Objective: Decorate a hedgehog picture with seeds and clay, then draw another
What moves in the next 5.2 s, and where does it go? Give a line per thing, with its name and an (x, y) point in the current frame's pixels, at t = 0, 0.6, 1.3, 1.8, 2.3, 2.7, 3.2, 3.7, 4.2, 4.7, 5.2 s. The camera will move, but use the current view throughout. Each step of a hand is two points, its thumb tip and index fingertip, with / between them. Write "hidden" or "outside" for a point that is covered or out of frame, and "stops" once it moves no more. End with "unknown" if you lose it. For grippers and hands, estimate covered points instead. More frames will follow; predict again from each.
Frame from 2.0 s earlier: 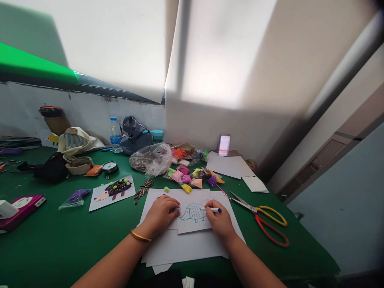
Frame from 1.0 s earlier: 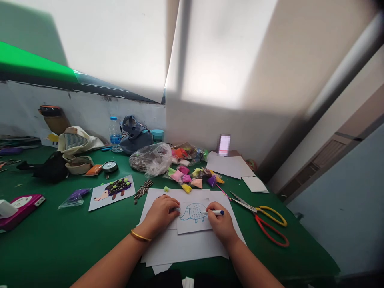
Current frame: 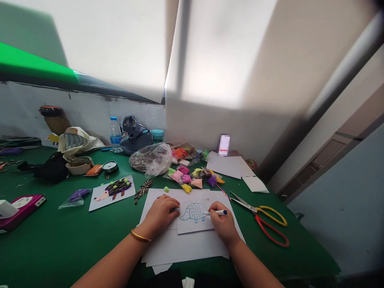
right hand: (212, 211)/(210, 215) (212, 212)/(210, 216) (211, 210)/(208, 213) (210, 209)/(207, 211) (209, 208)/(206, 209) (210, 206)/(207, 207) (211, 205)/(208, 206) (211, 206)/(208, 208) (212, 207)/(209, 210) (212, 209)/(210, 212) (213, 210)/(211, 214)

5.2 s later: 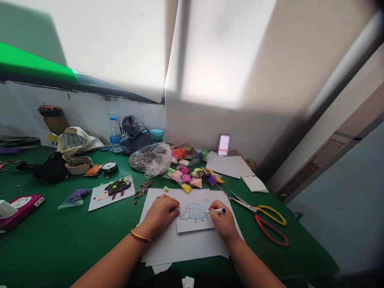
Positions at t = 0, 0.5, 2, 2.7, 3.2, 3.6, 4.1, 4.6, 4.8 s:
card with blue hedgehog drawing: (194, 216) (194, 216) (194, 216) (194, 216) (194, 216) (194, 216) (192, 218) (189, 220) (189, 223)
left hand: (178, 213)/(180, 210) (178, 213)/(180, 210) (178, 213)/(180, 210) (178, 213)/(180, 210) (178, 212)/(180, 210) (178, 212)/(180, 209) (177, 208)/(178, 204) stops
right hand: (212, 210)/(210, 213) (213, 210)/(211, 214) (214, 209)/(212, 212) (215, 209)/(213, 213) (216, 204)/(213, 207) (213, 201)/(211, 198) (211, 201)/(209, 199) stops

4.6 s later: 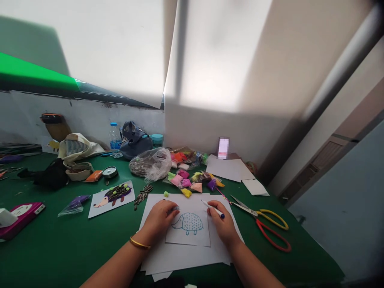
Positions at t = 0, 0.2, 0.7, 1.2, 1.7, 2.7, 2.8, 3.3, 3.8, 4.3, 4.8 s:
white marker with blue end: (214, 209) (213, 212) (196, 220) (187, 220) (184, 220) (181, 221) (183, 220) (184, 217) (215, 198) (217, 202) (217, 202)
small bag of peach clay: (196, 187) (196, 187) (196, 187) (196, 187) (196, 187) (196, 187) (196, 187) (196, 187) (196, 187) (194, 188) (189, 201)
left hand: (177, 210)/(178, 208) (177, 211)/(179, 209) (180, 216)/(180, 212) (182, 218)/(180, 216) (182, 218)/(177, 223) (182, 216)/(180, 223) (182, 217)/(181, 223) (183, 215)/(182, 218) (175, 213)/(183, 208) (179, 214)/(183, 212) (182, 206)/(186, 203)
right hand: (211, 207)/(208, 204) (210, 208)/(208, 204) (199, 213)/(197, 212) (192, 214)/(192, 214) (195, 208)/(194, 223) (194, 216)/(188, 220) (194, 217)/(189, 221) (194, 216)/(188, 218) (223, 199)/(218, 198) (196, 190)/(195, 184) (194, 204)/(193, 201)

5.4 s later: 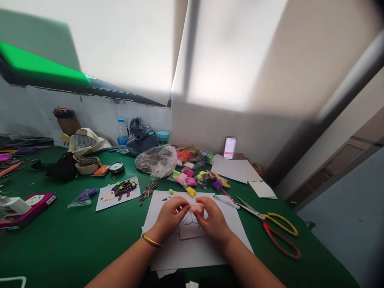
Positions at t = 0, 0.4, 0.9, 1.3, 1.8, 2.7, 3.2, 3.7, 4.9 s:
left hand: (190, 206)/(190, 209) (194, 211)/(192, 212) (190, 207)/(189, 210) (187, 207)/(192, 207) (194, 213)/(194, 212) (194, 212)/(194, 213) (194, 214)/(194, 216) (195, 213)/(194, 214) (190, 209)/(190, 206)
right hand: (197, 211)/(196, 201) (199, 211)/(196, 199) (198, 213)/(195, 207) (199, 212)/(198, 209) (200, 214)/(197, 214) (201, 212)/(198, 211) (198, 214)/(196, 215) (199, 214)/(197, 216) (202, 212)/(199, 211)

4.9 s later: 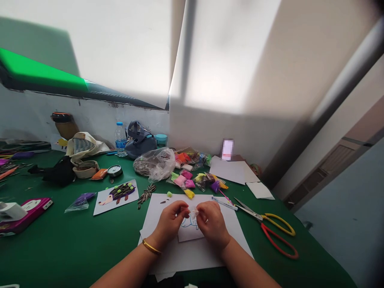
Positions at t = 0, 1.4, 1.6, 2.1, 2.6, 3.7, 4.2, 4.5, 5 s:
small bag of peach clay: (194, 213) (208, 191) stops
small piece of peach clay: (187, 210) (184, 210) (184, 209) (185, 207) (178, 198) (187, 206) (190, 213) stops
left hand: (188, 211)/(188, 208) (186, 206)/(187, 205) (190, 211)/(190, 199) (188, 209)/(188, 205) (182, 197)/(181, 200) (189, 207)/(190, 208) (194, 215)/(194, 217) stops
right hand: (200, 214)/(197, 213) (198, 207)/(193, 200) (186, 219)/(184, 210) (198, 217)/(196, 200) (213, 201)/(211, 196) (194, 214)/(190, 204) (193, 216)/(191, 212) (192, 217)/(189, 211) (192, 217)/(189, 208)

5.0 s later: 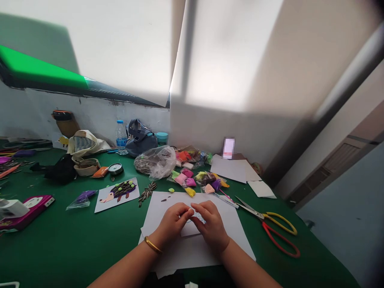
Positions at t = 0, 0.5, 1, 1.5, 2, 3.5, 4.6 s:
left hand: (193, 211)/(193, 217) (193, 211)/(193, 216) (193, 211)/(194, 215) (195, 213)/(193, 219) (194, 212)/(193, 216) (193, 210)/(191, 214) (183, 217)/(187, 208)
right hand: (193, 215)/(190, 206) (194, 216)/(191, 205) (193, 215)/(190, 207) (193, 215)/(191, 211) (195, 214)/(193, 211) (197, 211)/(194, 212) (199, 208)/(197, 207)

